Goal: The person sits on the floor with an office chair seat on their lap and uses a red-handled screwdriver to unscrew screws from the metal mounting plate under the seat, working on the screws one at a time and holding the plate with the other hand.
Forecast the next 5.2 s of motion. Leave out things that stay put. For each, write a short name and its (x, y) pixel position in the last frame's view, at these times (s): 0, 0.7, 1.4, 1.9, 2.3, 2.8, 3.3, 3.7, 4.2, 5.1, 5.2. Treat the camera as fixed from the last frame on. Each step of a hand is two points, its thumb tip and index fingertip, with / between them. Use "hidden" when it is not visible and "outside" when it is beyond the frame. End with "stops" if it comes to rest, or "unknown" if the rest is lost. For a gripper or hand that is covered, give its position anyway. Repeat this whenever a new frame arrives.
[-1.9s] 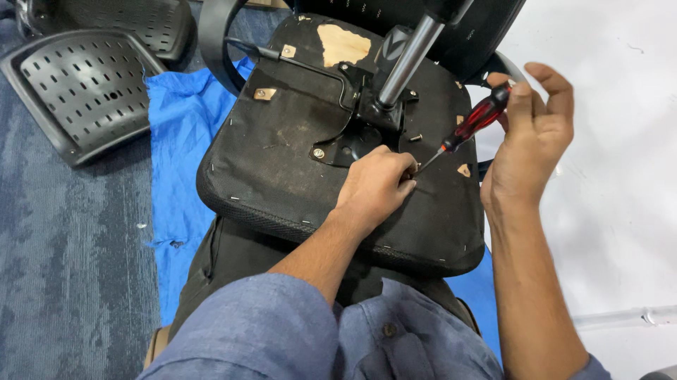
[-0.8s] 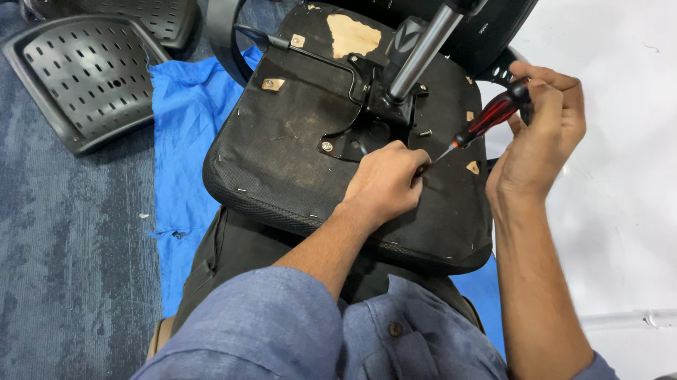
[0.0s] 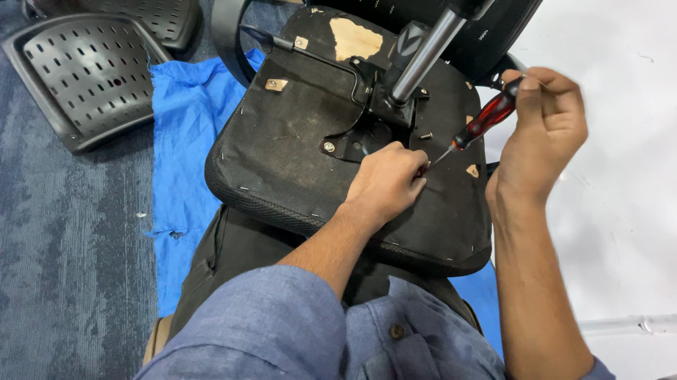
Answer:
right hand: (527, 81)/(528, 78) (513, 69)/(521, 78) (530, 89)/(526, 84) (527, 80)/(523, 85) (525, 77)/(532, 74) (523, 86)/(517, 85) (533, 88)/(527, 91) (524, 83)/(520, 87) (527, 79)/(521, 85) (561, 74)/(532, 82) (526, 68)/(525, 78)

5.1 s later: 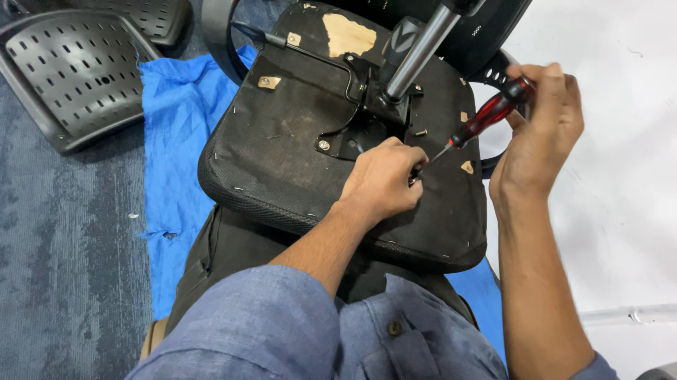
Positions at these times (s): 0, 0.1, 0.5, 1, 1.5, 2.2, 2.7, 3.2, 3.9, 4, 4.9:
right hand: (554, 70)/(526, 78) (520, 64)/(519, 74) (519, 64)/(519, 78) (518, 60)/(522, 72) (516, 69)/(521, 73) (521, 76)/(522, 81) (509, 82)/(525, 82) (512, 78)/(527, 84) (531, 79)/(529, 86) (534, 95)/(527, 87) (524, 93)/(519, 83)

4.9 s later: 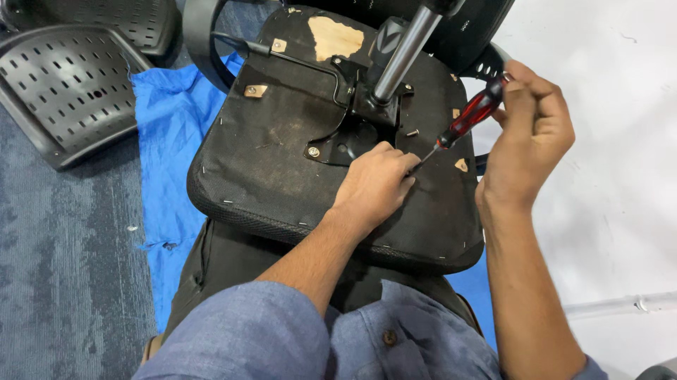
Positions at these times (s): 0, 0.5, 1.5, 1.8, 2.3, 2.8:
right hand: (512, 93)/(507, 83) (518, 94)/(517, 83) (508, 87)/(510, 78) (509, 89)/(503, 82) (502, 93)/(504, 80) (488, 86)/(496, 68)

